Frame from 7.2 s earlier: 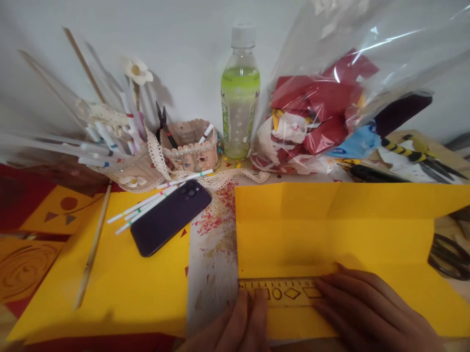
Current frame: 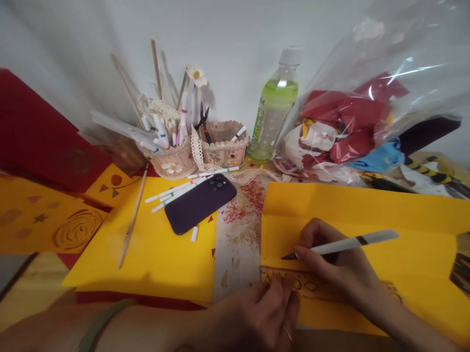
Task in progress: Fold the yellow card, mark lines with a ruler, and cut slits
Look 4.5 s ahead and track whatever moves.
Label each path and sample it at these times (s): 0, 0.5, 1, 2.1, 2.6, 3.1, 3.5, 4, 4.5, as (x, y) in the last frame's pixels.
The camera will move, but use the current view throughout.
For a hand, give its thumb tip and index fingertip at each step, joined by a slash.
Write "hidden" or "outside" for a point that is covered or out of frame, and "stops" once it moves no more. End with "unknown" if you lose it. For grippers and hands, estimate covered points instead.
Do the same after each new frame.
white marker with black tip: (342, 244) (321, 259) (354, 257) (378, 241) (396, 266) (397, 275) (347, 259) (318, 257) (324, 260)
left hand: (294, 320)/(299, 294) (292, 312)/(300, 290) (295, 318)/(297, 292) (291, 321)/(297, 294) (294, 329)/(298, 295) (293, 330)/(297, 295) (295, 326)/(298, 293) (292, 317)/(300, 291) (294, 316)/(299, 291)
right hand: (292, 243)/(308, 252) (276, 254)/(288, 265) (294, 239)/(307, 250) (322, 228)/(343, 240) (340, 250)/(356, 268) (341, 255)/(355, 275) (295, 252)/(313, 268) (274, 255)/(287, 267) (279, 256)/(292, 268)

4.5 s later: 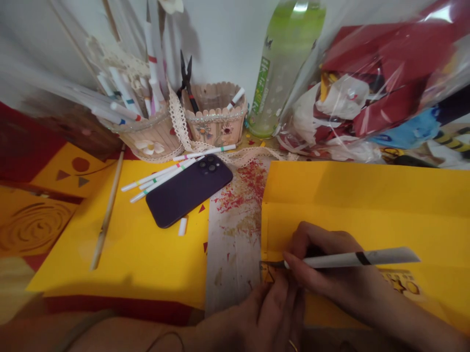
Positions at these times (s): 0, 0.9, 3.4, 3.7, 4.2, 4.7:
folded yellow card: (363, 235) (363, 235) (329, 263) (317, 248) (311, 234) (311, 236)
clear stencil ruler: (339, 280) (330, 279) (383, 300) (389, 285) (377, 272) (379, 276)
white marker with black tip: (344, 259) (357, 258) outside outside outside outside
left hand: (301, 319)/(306, 289) (299, 322)/(303, 288) outside/(290, 332) (357, 328)/(347, 292) (355, 329)/(344, 292) (360, 326)/(341, 288)
right hand: (284, 253)/(300, 267) (293, 254)/(310, 266) outside/(442, 348) outside/(409, 315) (429, 319)/(424, 298) (447, 315)/(447, 291)

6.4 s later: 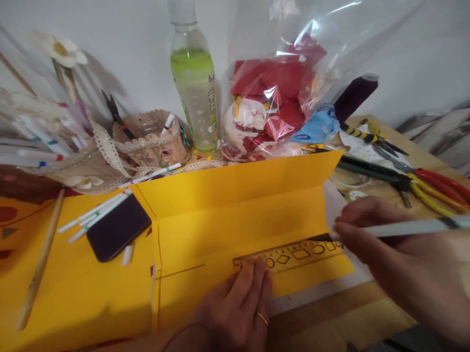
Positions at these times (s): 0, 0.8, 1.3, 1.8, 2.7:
white marker with black tip: hidden (293, 233) (309, 233) (371, 231) (409, 224)

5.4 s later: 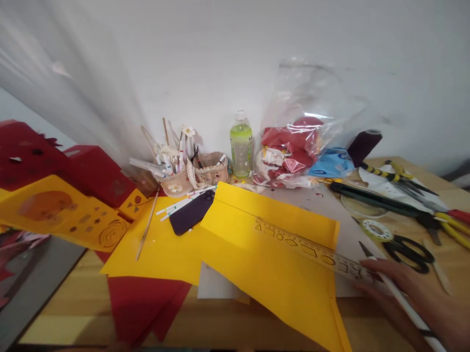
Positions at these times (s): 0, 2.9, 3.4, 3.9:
folded yellow card: (272, 252) (243, 226) stops
clear stencil ruler: (312, 251) (287, 232) (289, 237) (290, 238)
white marker with black tip: (400, 298) hidden hidden (336, 251)
left hand: (284, 351)/(285, 331) (258, 249)/(257, 246) (256, 255)/(257, 248) (257, 261)/(262, 247)

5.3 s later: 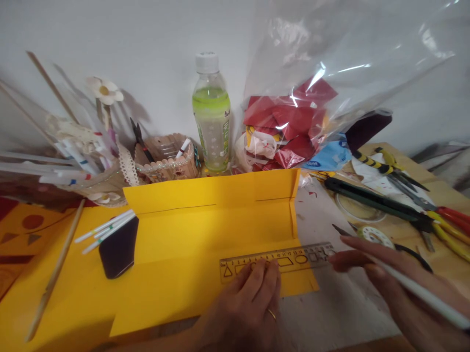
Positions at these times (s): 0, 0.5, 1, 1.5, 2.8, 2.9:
white marker with black tip: (400, 277) (310, 225) (302, 234) (306, 232) (380, 232) (384, 241)
right hand: (357, 259)/(333, 241) (282, 225)/(291, 237) (273, 232)/(283, 244) (278, 234)/(288, 245) (331, 226)/(332, 232) (338, 231)/(331, 229)

